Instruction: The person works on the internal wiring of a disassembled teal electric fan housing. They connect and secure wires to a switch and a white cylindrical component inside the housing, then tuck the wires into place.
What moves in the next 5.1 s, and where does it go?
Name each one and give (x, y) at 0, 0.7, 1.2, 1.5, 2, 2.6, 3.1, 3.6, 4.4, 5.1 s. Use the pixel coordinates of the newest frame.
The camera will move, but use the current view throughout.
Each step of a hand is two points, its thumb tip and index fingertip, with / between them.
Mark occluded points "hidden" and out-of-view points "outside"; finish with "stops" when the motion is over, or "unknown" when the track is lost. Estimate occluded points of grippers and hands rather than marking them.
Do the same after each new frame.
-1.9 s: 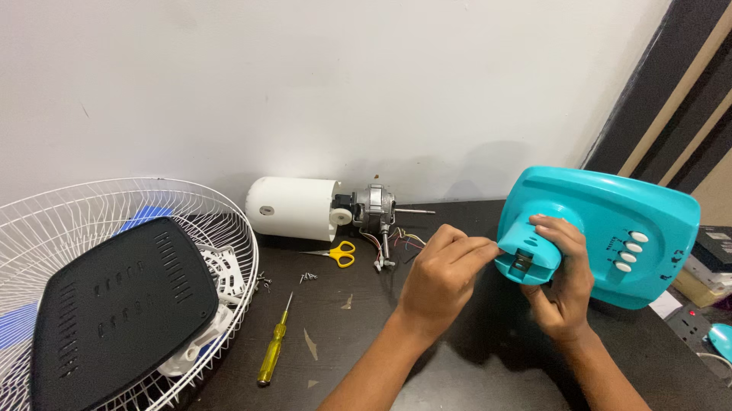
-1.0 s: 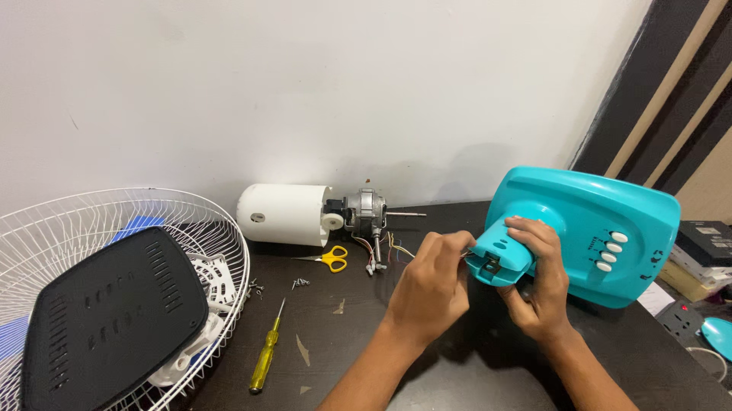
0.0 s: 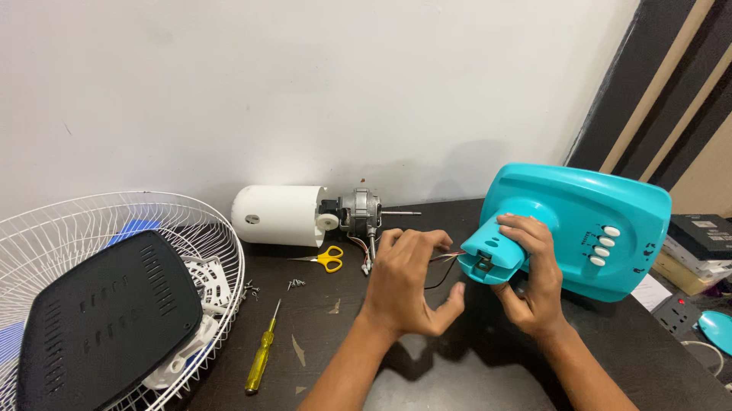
teal fan base housing: (566, 232) (566, 232) (564, 232) (564, 232) (564, 233) (560, 233) (573, 240) (583, 245) stops
bundle of thin colored wires: (441, 260) (439, 259) (439, 257) (440, 254) (449, 260) (418, 265) (412, 268) (416, 262) (413, 265) (410, 268)
left hand: (458, 285)/(445, 244) (449, 286)/(435, 265) (449, 269)/(445, 257) (457, 263)/(457, 244) (439, 264)/(453, 248) (425, 269)/(418, 247) (421, 281)/(431, 243) (414, 265)/(413, 257) (422, 272)/(435, 230) (414, 279)/(415, 247)
right hand: (484, 272)/(502, 230) (483, 269)/(504, 230) (485, 270)/(505, 229) (484, 270)/(505, 229) (479, 272)/(498, 231) (463, 288)/(470, 244) (463, 288)/(458, 247) (472, 282)/(470, 245) (471, 285)/(472, 245) (466, 292)/(465, 250)

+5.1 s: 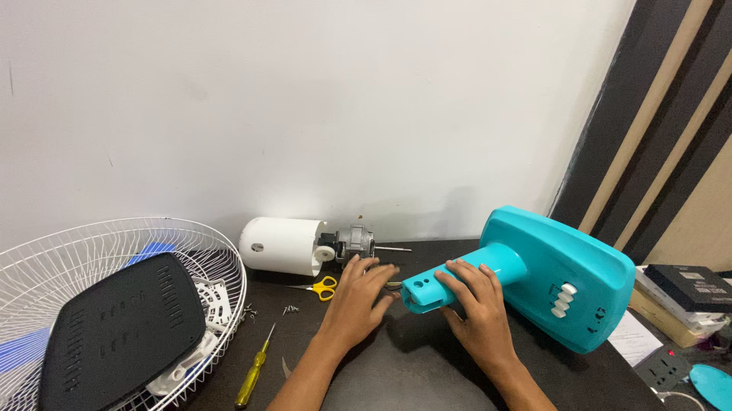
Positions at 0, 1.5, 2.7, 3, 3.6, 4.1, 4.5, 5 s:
teal fan base housing: (535, 275) (523, 280) (514, 283) stops
left hand: (394, 296)/(396, 268) (390, 294)/(391, 286) (381, 289)/(386, 268) (379, 284)/(386, 265) (379, 293)/(388, 262) (374, 295)/(391, 266) (376, 286)/(379, 270) (376, 286)/(383, 268)
right hand: (440, 311)/(438, 273) (442, 296)/(425, 273) (465, 299)/(441, 267) (455, 299)/(436, 268) (454, 307)/(433, 269) (454, 307)/(432, 269) (454, 299)/(437, 271) (461, 302)/(437, 266)

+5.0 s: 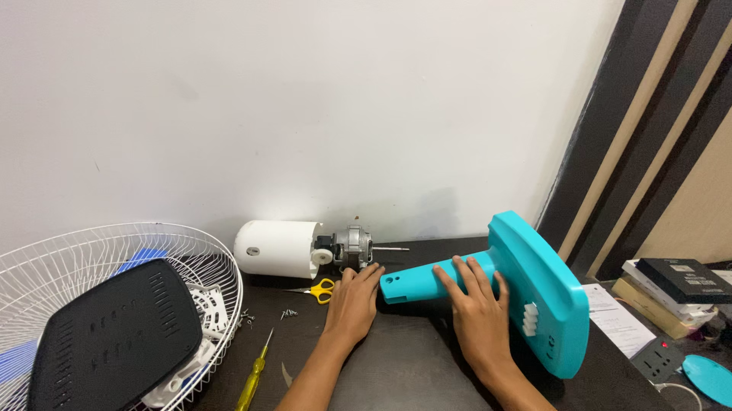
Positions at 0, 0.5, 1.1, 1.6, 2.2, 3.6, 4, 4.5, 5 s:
teal fan base housing: (514, 285) (511, 283) (507, 285) (503, 285) (496, 279) (483, 297) (463, 319) (458, 322) (459, 325)
left hand: (376, 286)/(382, 267) (378, 283)/(380, 279) (368, 294)/(383, 280) (370, 293)/(384, 270) (373, 303)/(380, 268) (389, 299)/(383, 258) (391, 306)/(381, 260) (389, 305)/(379, 263) (380, 276)/(380, 264)
right hand: (461, 300)/(437, 265) (455, 300)/(432, 267) (448, 304)/(427, 271) (456, 303)/(428, 271) (455, 302)/(426, 264) (473, 354)/(482, 339) (407, 387)/(424, 353) (393, 384)/(410, 354) (494, 304)/(517, 279)

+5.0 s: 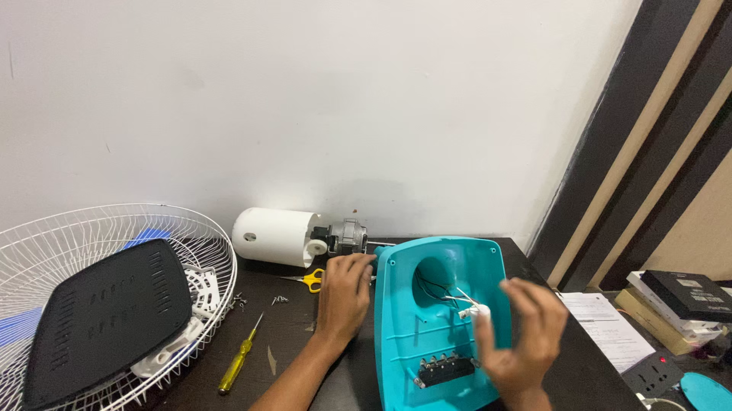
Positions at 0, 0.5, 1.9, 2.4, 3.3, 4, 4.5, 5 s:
bundle of thin colored wires: (439, 289) (439, 289) (462, 305) (461, 303) (451, 327) (451, 321) (445, 311) (436, 328)
white cylindrical capacitor: (482, 319) (482, 319) (482, 319) (482, 319) (482, 319) (482, 319) (472, 316) (468, 311)
left hand: (372, 270)/(373, 259) (407, 289)/(397, 254) (440, 310)/(436, 316) (447, 315)/(443, 306) (430, 338)/(424, 335) (435, 321)/(436, 317) (430, 319)/(430, 307) (427, 336)/(423, 332)
right hand: (478, 306)/(502, 283) (450, 313)/(473, 290) (496, 318)/(520, 287) (508, 304)/(494, 293) (503, 301)/(496, 294) (500, 302)/(493, 296) (465, 335)/(484, 318) (464, 322)/(475, 316)

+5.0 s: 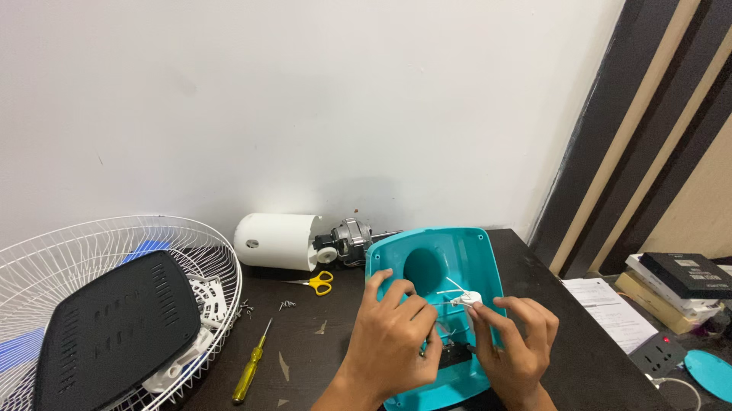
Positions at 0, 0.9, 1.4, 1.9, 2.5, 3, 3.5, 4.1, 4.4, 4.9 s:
bundle of thin colored wires: (441, 323) (438, 296) (437, 281) (437, 285) stops
left hand: (433, 331)/(428, 328) (433, 305)/(434, 287) (430, 293)/(428, 278) (428, 296)/(429, 283) (433, 297)/(431, 280) (441, 296)/(437, 286) (443, 296)/(439, 289) (444, 298)/(439, 290) (444, 298)/(439, 289) (443, 303)/(441, 295)
right hand: (468, 314)/(478, 307) (462, 280)/(469, 262) (454, 288)/(459, 279) (458, 288)/(462, 281) (448, 289)/(457, 287) (444, 290)/(450, 287) (446, 289)/(451, 287) (448, 288)/(451, 286) (446, 290)/(450, 285) (453, 292)/(445, 285)

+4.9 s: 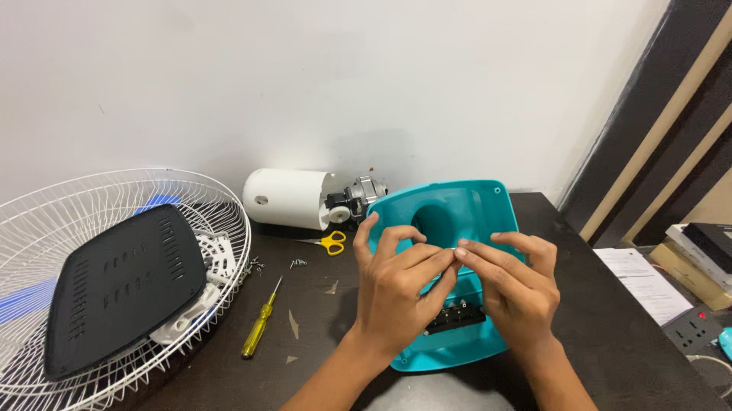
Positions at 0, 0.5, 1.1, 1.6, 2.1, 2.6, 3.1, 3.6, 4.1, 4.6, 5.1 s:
teal fan base housing: (444, 274) (446, 273) (445, 272) (451, 274) (450, 252) (451, 241) (457, 234) (457, 233) (449, 237) stops
bundle of thin colored wires: (456, 252) (462, 262) (462, 260) (460, 253) (461, 233) (452, 223) (448, 221) (456, 209) stops
white cylindrical capacitor: hidden hidden (485, 273) (505, 285) (493, 259) (485, 247) stops
left hand: (458, 268)/(456, 260) (459, 274)/(459, 264) (458, 270)/(455, 264) (458, 263)/(456, 253) (460, 239)/(457, 232) (446, 231)/(446, 225) (447, 229)/(445, 219) (446, 229)/(454, 207) (454, 200)/(456, 186) (457, 212)/(459, 207) (458, 214)/(461, 209)
right hand: (469, 257)/(461, 249) (467, 259)/(467, 254) (480, 268)/(480, 246) (469, 257)/(471, 251) (467, 238)/(468, 228) (473, 196)/(467, 183) (461, 228)/(458, 207) (465, 217)/(470, 209) (466, 216)/(471, 210) (466, 212)/(472, 208) (465, 215)/(470, 213)

